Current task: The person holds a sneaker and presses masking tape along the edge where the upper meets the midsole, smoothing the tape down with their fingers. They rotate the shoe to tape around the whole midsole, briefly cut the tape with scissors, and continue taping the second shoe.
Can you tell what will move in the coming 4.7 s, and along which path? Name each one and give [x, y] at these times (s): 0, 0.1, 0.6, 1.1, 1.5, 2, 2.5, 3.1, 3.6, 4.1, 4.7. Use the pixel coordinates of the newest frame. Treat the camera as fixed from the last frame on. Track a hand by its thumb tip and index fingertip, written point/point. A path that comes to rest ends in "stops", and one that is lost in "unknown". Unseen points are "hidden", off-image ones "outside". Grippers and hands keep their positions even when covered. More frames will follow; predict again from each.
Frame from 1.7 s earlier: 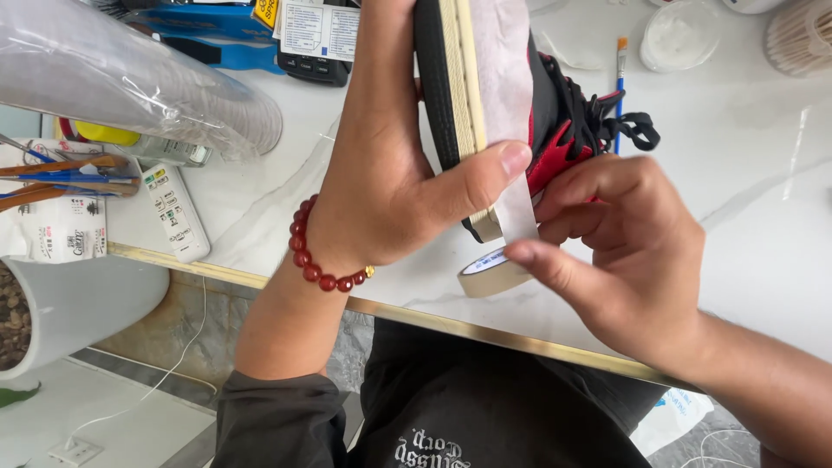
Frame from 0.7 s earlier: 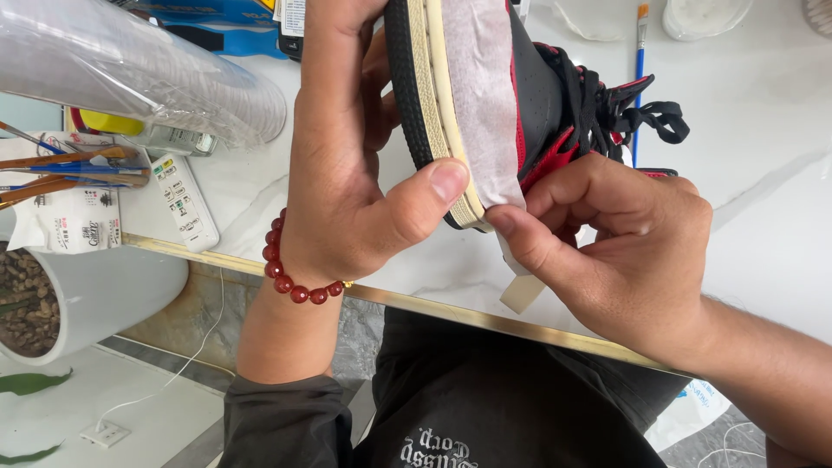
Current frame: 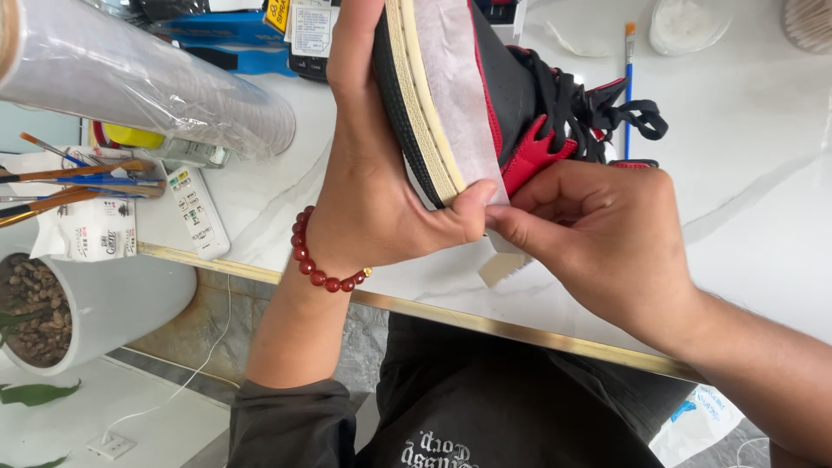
red, black and white sneaker: [487, 104] [489, 104] [485, 110] [490, 108] [486, 103] [478, 112] [498, 89] [512, 84] [507, 93] stops
roll of masking tape: [504, 266] [497, 261] [492, 247] [495, 259] [490, 262] [484, 261] [497, 246] [515, 239] [513, 236] [509, 235] [506, 237]
left hand: [497, 186]/[369, 35] [501, 190]/[377, 8] [453, 154]/[366, 24] [477, 182]/[363, 22] [455, 153]/[388, 29] [392, 33]/[414, 22] [501, 103]/outside [479, 157]/outside [469, 158]/outside [470, 166]/outside [468, 167]/outside
right hand: [499, 214]/[516, 213] [500, 216]/[514, 213] [490, 212]/[510, 210] [493, 214]/[513, 211] [484, 220]/[507, 221] [475, 224]/[501, 224] [502, 196]/[514, 196] [510, 190]/[519, 190] [513, 192]/[533, 195] [507, 197]/[527, 201] [507, 189]/[528, 195]

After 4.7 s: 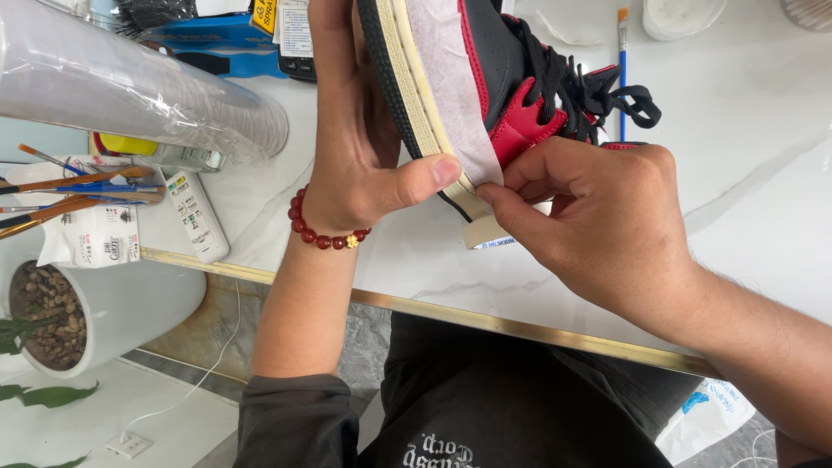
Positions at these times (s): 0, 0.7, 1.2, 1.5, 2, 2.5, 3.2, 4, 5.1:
red, black and white sneaker: [481, 94] [489, 88] [495, 86] [499, 84] [499, 90] [494, 87] [480, 99] [492, 135] [461, 135]
roll of masking tape: [491, 235] [494, 233] [494, 233] [492, 233] [497, 236] [500, 237] [507, 270] [534, 349] [552, 368]
left hand: [447, 167]/outside [458, 155]/outside [462, 136]/outside [469, 97]/outside [487, 145]/outside [483, 155]/[363, 1] [462, 212]/outside [474, 294]/[244, 31] [429, 266]/[216, 48]
right hand: [491, 186]/[512, 192] [491, 186]/[512, 189] [494, 182]/[512, 185] [494, 188]/[515, 188] [490, 189]/[511, 189] [494, 184]/[535, 159] [522, 224]/[543, 210] [528, 268]/[592, 288] [544, 303]/[567, 292]

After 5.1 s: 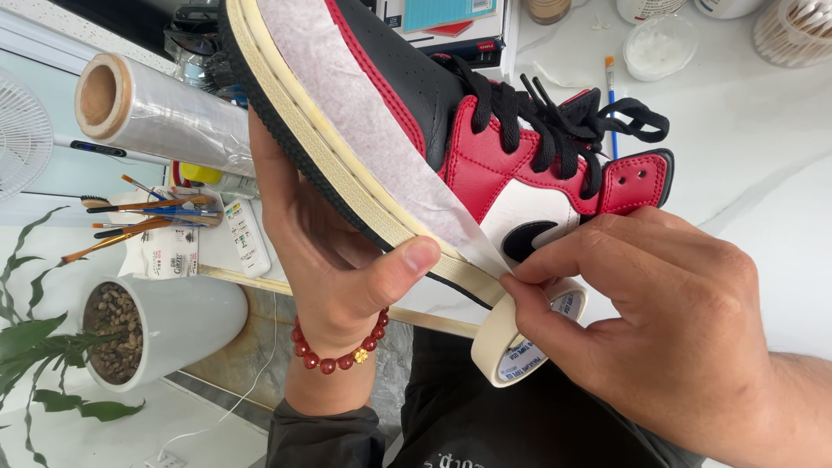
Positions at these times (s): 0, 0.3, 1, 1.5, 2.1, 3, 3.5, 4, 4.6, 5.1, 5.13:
red, black and white sneaker: [449, 149] [451, 150] [457, 151] [458, 151] [465, 148] [387, 137] [413, 125] [387, 124] [434, 141] [465, 174] [466, 174]
roll of masking tape: [526, 335] [519, 324] [525, 340] [513, 331] [514, 325] [502, 301] [504, 326] [502, 310] [501, 326] [566, 310] [566, 310]
left hand: [423, 241]/[285, 95] [425, 247]/[285, 97] [435, 255]/[296, 105] [434, 239]/[303, 82] [451, 239]/[313, 76] [439, 257]/[200, 126] [441, 258]/[242, 136] [415, 239]/[223, 120] [425, 251]/[281, 68] [466, 307]/[337, 147] [466, 304]/[336, 145]
right hand: [521, 285]/[535, 270] [520, 278]/[541, 270] [509, 268]/[549, 278] [511, 269]/[566, 261] [499, 251]/[557, 256] [501, 249]/[528, 236] [507, 262]/[525, 246] [500, 265]/[503, 249] [475, 244]/[503, 221] [496, 262]/[553, 243] [498, 261]/[557, 243]

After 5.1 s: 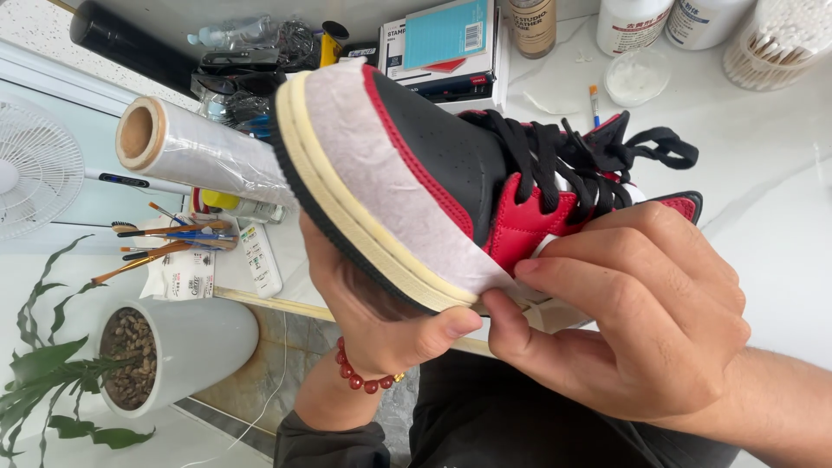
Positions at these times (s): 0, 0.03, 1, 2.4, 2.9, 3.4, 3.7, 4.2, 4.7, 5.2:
red, black and white sneaker: [462, 195] [462, 195] [376, 145] [395, 156] [415, 168] [452, 209] [448, 225] [465, 234] [458, 214] [457, 225]
roll of masking tape: [553, 316] [553, 316] [493, 308] [585, 329] [551, 348] [530, 337] [525, 342] [520, 327] [507, 353] [497, 379]
left hand: [464, 317]/[346, 173] [463, 314]/[346, 171] [415, 248]/[201, 130] [367, 218]/[220, 129] [389, 230]/[257, 135] [403, 220]/[344, 173] [402, 234]/[339, 198] [429, 260]/[424, 247] [428, 252]/[427, 237] [439, 258]/[436, 249]
right hand: [490, 275]/[538, 255] [492, 273]/[541, 255] [494, 265]/[499, 254] [514, 266]/[514, 280] [496, 264]/[521, 275] [487, 268]/[518, 287] [493, 279]/[518, 293] [495, 287]/[519, 303] [515, 314]/[532, 331] [549, 409]/[586, 409]

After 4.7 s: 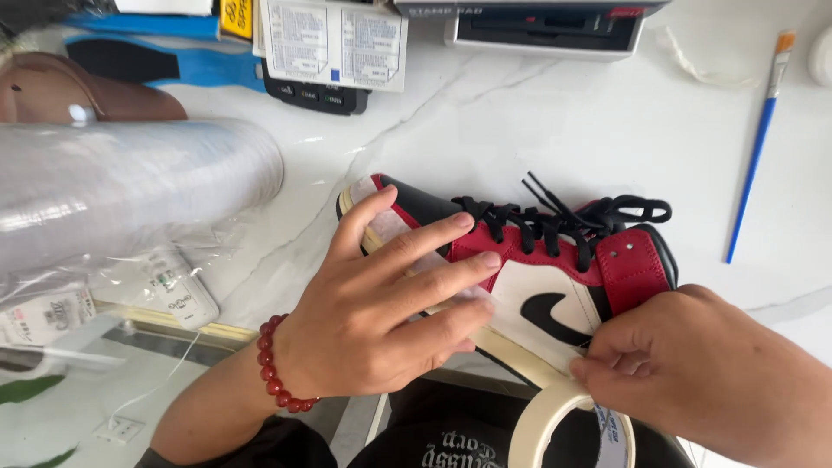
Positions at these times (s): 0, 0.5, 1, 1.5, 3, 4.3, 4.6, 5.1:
red, black and white sneaker: [526, 266] [521, 281] [508, 294] [522, 290] [534, 274] [546, 272] [543, 273] [538, 270]
roll of masking tape: [572, 436] [525, 395] [601, 461] [679, 448] [675, 420] [676, 399] [679, 407] [681, 397]
left hand: [477, 344]/[472, 313] [492, 342]/[490, 336] [485, 353]/[496, 335] [493, 361]/[476, 329] [492, 339]/[498, 315] [504, 349]/[521, 325] [531, 344]/[529, 333] [537, 354]/[543, 334]
right hand: [583, 377]/[602, 394] [597, 451]/[636, 443] outside outside/[705, 466] [689, 437]/[694, 450] [749, 450]/[713, 417] [750, 467]/[697, 435] [755, 449]/[710, 402]

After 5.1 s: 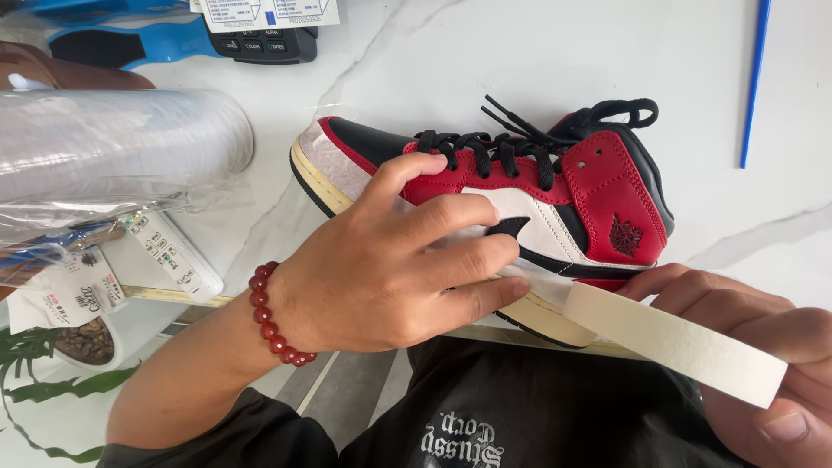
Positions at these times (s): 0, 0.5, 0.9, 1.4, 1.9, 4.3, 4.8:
red, black and white sneaker: [507, 214] [515, 215] [510, 210] [501, 216] [480, 219] stops
roll of masking tape: [675, 343] [677, 361] [664, 349] [667, 360] [657, 353] [699, 249] hidden
left hand: [510, 303]/[513, 282] [518, 309]/[530, 295] [512, 308]/[523, 301] [516, 313]/[545, 274] [459, 320]/[479, 247] outside [153, 113]/[152, 115]
right hand: [754, 395]/[710, 348] [745, 416]/[697, 402] [738, 405]/[703, 357] [742, 421]/[710, 376] [731, 408]/[701, 374] [795, 274]/[795, 206] unknown

